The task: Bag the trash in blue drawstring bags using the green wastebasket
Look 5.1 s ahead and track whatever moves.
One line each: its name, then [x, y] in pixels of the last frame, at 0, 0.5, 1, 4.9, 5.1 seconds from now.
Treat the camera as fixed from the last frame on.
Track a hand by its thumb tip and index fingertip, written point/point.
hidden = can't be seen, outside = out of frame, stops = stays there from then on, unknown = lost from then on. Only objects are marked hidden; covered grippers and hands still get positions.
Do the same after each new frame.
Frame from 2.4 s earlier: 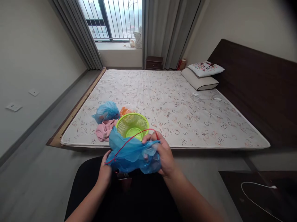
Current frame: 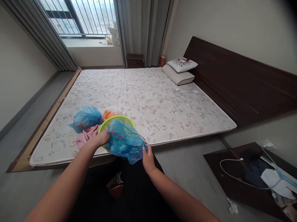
blue drawstring bag with red string: [126, 142] [130, 143] [114, 141] [117, 155] [117, 153]
green plastic wastebasket: [115, 128] [115, 128] [115, 128] [114, 156] [114, 154]
right hand: [144, 148]/[142, 145] [143, 147]/[142, 145] [139, 140]/[141, 138] [124, 134]/[125, 136] unknown

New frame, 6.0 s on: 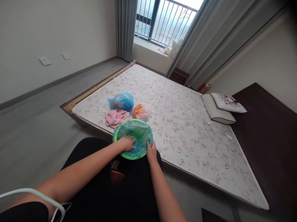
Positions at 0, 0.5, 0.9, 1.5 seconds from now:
blue drawstring bag with red string: [135, 139] [133, 135] [133, 133] [137, 135]
green plastic wastebasket: [133, 139] [133, 135] [133, 133] [137, 135]
left hand: [138, 144]/[137, 142] [125, 127]/[122, 118] [110, 123]/[108, 122] [116, 121]/[119, 122]
right hand: [148, 142]/[149, 138] [150, 138]/[152, 134] [163, 141]/[163, 139] [157, 136]/[158, 136]

